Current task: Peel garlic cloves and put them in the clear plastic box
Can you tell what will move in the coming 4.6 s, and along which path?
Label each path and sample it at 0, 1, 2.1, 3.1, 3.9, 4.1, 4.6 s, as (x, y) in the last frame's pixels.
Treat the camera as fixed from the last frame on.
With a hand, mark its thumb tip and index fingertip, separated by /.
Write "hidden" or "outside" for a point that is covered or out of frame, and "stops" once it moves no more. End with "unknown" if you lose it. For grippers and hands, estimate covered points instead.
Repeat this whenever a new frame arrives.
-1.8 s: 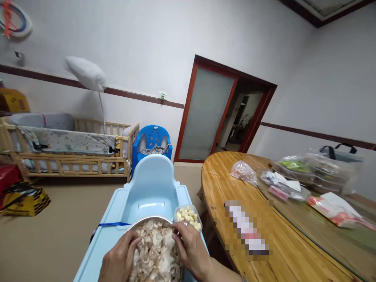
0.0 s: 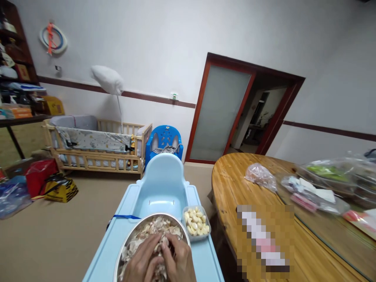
left hand: (155, 253)/(162, 235) (155, 241)/(162, 236) (156, 234)/(162, 237) (157, 228)/(161, 237) (156, 228)/(156, 237) (156, 228)/(155, 237) (154, 225)/(161, 228)
right hand: (167, 245)/(164, 237) (164, 253)/(160, 250) (165, 256)/(158, 252) (164, 248)/(160, 247) (162, 247)/(155, 244) (160, 248)/(154, 242) (159, 243)/(157, 238)

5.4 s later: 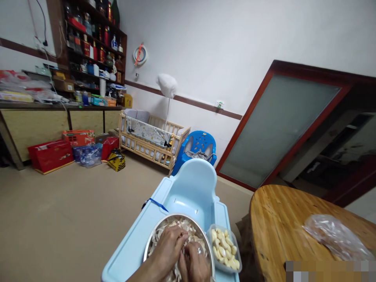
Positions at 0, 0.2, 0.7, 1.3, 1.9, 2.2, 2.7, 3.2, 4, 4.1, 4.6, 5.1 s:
garlic clove: hidden hidden hidden (192, 241) (188, 243) (184, 243) (202, 242) (201, 240) (192, 237) (193, 236) (196, 236) (196, 236)
left hand: (185, 233)/(191, 241) (185, 231)/(189, 241) (185, 229)/(189, 240) (184, 242)/(188, 230) (181, 249)/(192, 237) (180, 244)/(189, 238) (179, 258)/(189, 252) unknown
right hand: (184, 251)/(181, 242) (185, 251)/(181, 245) (188, 246)/(189, 247) (192, 243)/(193, 238) (192, 242)/(192, 239) (186, 252)/(186, 241) (202, 243)/(202, 239) (203, 241)/(202, 236) (191, 235)/(190, 233) (192, 233)/(192, 229) (195, 236)/(194, 233) (195, 237)/(194, 232)

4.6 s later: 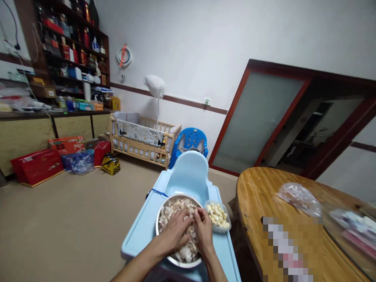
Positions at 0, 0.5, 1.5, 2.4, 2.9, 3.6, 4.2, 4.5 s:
garlic clove: (196, 211) (196, 210) hidden (189, 214) (197, 220) (199, 215) (198, 208) (195, 208)
left hand: (186, 237)/(195, 223) (180, 239)/(185, 209) unknown
right hand: (194, 210)/(193, 210) (195, 210)/(194, 208) (187, 214)/(183, 213) (191, 215)/(187, 212) (199, 222)/(196, 217) (201, 214)/(198, 211) (199, 207)/(197, 205) (195, 208)/(193, 206)

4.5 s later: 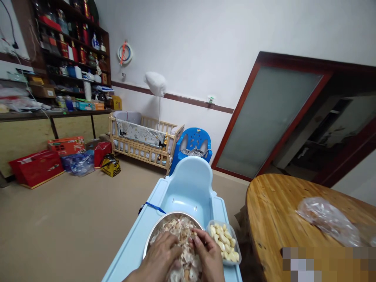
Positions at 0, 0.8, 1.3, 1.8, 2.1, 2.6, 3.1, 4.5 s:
garlic clove: (194, 234) (189, 234) (186, 229) (188, 233) (187, 234) (188, 235) (188, 233) (181, 219)
left hand: (176, 259)/(183, 257) (182, 235)/(192, 234) (184, 231)/(192, 230) (185, 235)/(196, 233) (186, 235)/(197, 232) (186, 234)/(197, 233) (184, 234)/(192, 230) (186, 218)/(185, 216)
right hand: (194, 235)/(192, 230) (192, 236)/(188, 234) (189, 235)/(188, 233) (191, 234)/(191, 239) (190, 236)/(190, 236) (191, 235)/(192, 241) (194, 232)/(193, 241) (191, 235)/(189, 242)

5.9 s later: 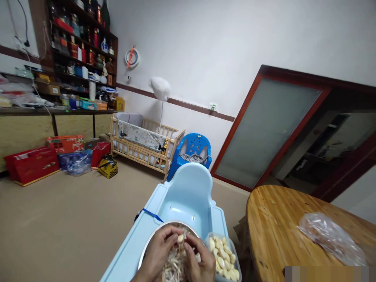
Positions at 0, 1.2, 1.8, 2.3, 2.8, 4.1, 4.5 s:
garlic clove: (181, 238) (182, 238) (177, 227) (180, 234) (183, 239) (185, 245) (184, 237)
left hand: (181, 233)/(184, 234) (182, 235)/(188, 232) (179, 224)/(179, 220) (181, 226)/(183, 228) (184, 233)/(188, 234) (188, 243)/(189, 241) (186, 235)/(185, 226)
right hand: (187, 242)/(184, 236) (187, 248)/(182, 252) (182, 256)/(177, 262) (188, 246)/(184, 238) (187, 242)/(184, 243) (190, 249)/(187, 257) (185, 252)/(182, 258)

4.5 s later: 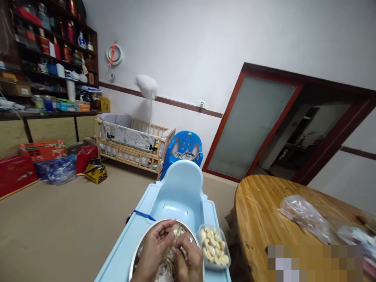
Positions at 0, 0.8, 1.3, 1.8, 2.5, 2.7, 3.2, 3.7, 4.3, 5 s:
garlic clove: (175, 232) (171, 227) (175, 231) (176, 232) (175, 234) (176, 234) (175, 229) (169, 227) (172, 229) (176, 235)
left hand: (177, 230)/(176, 221) (171, 221)/(175, 222) (176, 228)/(179, 226) (176, 228)/(180, 227) (175, 231)/(179, 229) (176, 230)/(179, 229) (176, 225)/(177, 226) (171, 219)/(173, 219) (174, 225)/(176, 224) (175, 232)/(181, 229)
right hand: (177, 245)/(174, 252) (177, 243)/(173, 242) (179, 238)/(176, 237) (179, 238)/(177, 237) (178, 237)/(176, 241) (180, 238)/(177, 244) (176, 243)/(173, 251) (173, 249)/(171, 257) (182, 240)/(177, 234) (179, 240)/(175, 245)

